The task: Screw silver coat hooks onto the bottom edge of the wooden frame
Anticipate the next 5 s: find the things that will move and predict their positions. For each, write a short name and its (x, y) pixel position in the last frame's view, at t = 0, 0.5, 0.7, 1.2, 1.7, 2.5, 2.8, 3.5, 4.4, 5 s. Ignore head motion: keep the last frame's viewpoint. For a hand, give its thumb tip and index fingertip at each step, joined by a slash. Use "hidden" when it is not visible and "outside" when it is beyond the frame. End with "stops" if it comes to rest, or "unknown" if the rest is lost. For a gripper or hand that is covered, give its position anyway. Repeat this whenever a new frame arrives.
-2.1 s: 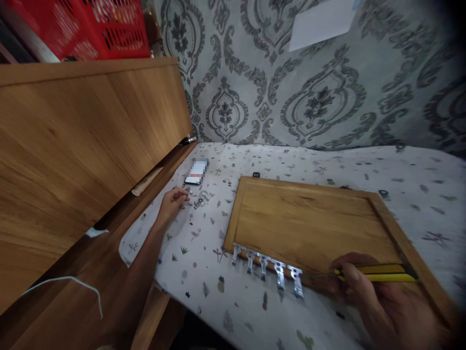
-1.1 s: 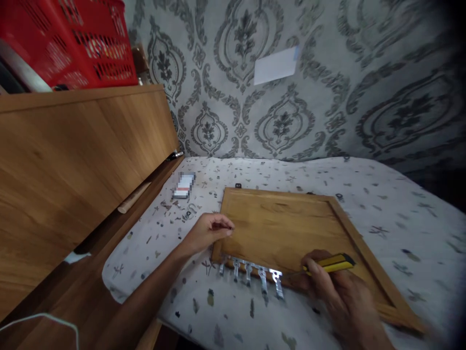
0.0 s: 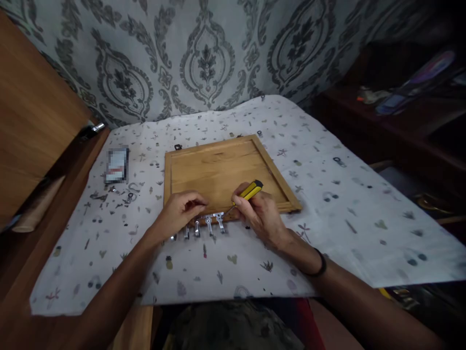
left hand: (203, 206)/(207, 206) (213, 212)/(222, 216) (215, 214)/(223, 218) (216, 214)/(223, 219) (218, 215)/(225, 220) (220, 216)/(222, 215) (219, 214)/(224, 212) (219, 214)/(224, 213) stops
right hand: (230, 194)/(234, 204) (231, 194)/(235, 205) (232, 194)/(235, 205) (231, 194)/(235, 206) (229, 195)/(237, 212) (229, 196)/(238, 212) (231, 196)/(238, 210) (229, 197)/(238, 213) (230, 197)/(238, 214) (228, 195)/(236, 210)

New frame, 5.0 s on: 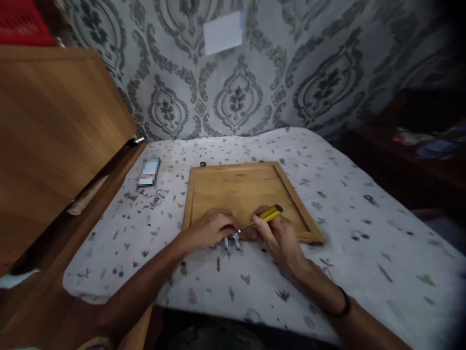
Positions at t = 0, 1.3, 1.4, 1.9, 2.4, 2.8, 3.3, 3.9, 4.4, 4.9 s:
left hand: (236, 231)/(241, 235) (222, 221)/(228, 226) (217, 224)/(220, 228) (219, 227)/(222, 233) (219, 226)/(234, 233) (222, 228)/(238, 235) (223, 227)/(238, 236) (220, 224)/(236, 232) (219, 227)/(235, 236) (220, 230)/(234, 238)

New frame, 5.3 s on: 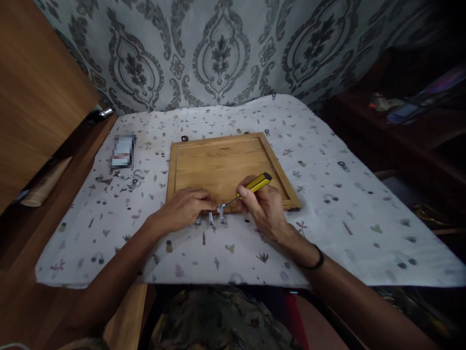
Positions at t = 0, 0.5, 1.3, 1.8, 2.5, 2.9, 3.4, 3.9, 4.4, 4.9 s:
yellow and black screwdriver: (253, 187) (245, 182) (243, 185) (236, 180) (238, 183) (231, 180) (229, 181) (228, 180) (234, 179) (236, 180)
right hand: (236, 185)/(240, 200) (228, 180)/(233, 193) (226, 185)/(228, 193) (238, 178)/(225, 175) (223, 189)/(237, 187) (233, 178)/(224, 163) (222, 182)/(234, 178) (232, 176)/(221, 161) (236, 174)/(233, 165) (245, 172)/(234, 158)

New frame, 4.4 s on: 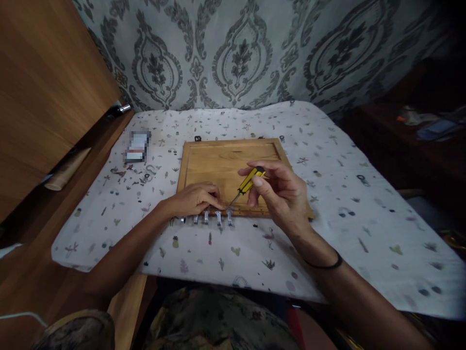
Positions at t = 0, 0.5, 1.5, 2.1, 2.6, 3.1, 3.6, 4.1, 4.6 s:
yellow and black screwdriver: (249, 182) (251, 183) (252, 183) (253, 184) (254, 184) (254, 192) (240, 186) stops
left hand: (210, 201)/(226, 211) (211, 201)/(225, 212) (221, 213)/(225, 213) (223, 209)/(221, 214) (223, 211)/(222, 215) (224, 218)/(226, 212) (226, 221)/(226, 212) (226, 221)/(226, 210) (224, 217)/(226, 214)
right hand: (252, 176)/(249, 167) (262, 175)/(251, 161) (265, 175)/(255, 166) (263, 177)/(257, 168) (266, 177)/(253, 164) (260, 180)/(256, 171) (249, 175)/(236, 172) (248, 176)/(236, 166) (247, 174)/(237, 168)

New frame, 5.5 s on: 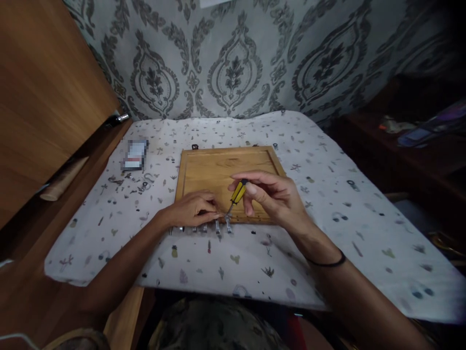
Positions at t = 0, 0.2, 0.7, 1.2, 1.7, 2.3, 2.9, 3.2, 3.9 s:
right hand: (244, 185)/(228, 180) (242, 185)/(228, 179) (234, 185)/(229, 182) (237, 186)/(225, 182) (235, 187)/(233, 184) (237, 194)/(238, 187) (239, 193)/(238, 186) (242, 193)/(232, 184) (239, 193)/(227, 180)

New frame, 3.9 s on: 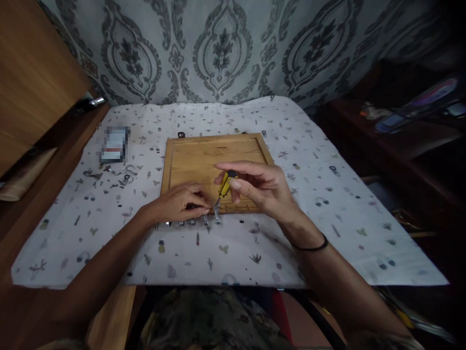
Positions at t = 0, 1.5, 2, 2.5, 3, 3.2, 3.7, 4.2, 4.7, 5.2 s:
yellow and black screwdriver: (225, 186) (233, 179) (231, 184) (232, 183) (229, 186) (227, 187) (229, 185) (233, 181) (236, 177) (236, 179)
left hand: (208, 212)/(211, 212) (210, 212)/(212, 212) (209, 211)/(212, 212) (209, 212)/(212, 212) (209, 212)/(213, 212) (209, 212)/(215, 211) (216, 215)/(211, 204) (228, 223)/(212, 209) (225, 219)/(213, 211) (227, 224)/(213, 208)
right hand: (226, 183)/(214, 169) (225, 178)/(233, 176) (222, 185)/(229, 180) (224, 183)/(229, 179) (220, 186)/(224, 185) (217, 189)/(221, 189) (223, 185)/(225, 183) (227, 186)/(223, 181) (229, 180)/(224, 177) (228, 182)/(226, 177)

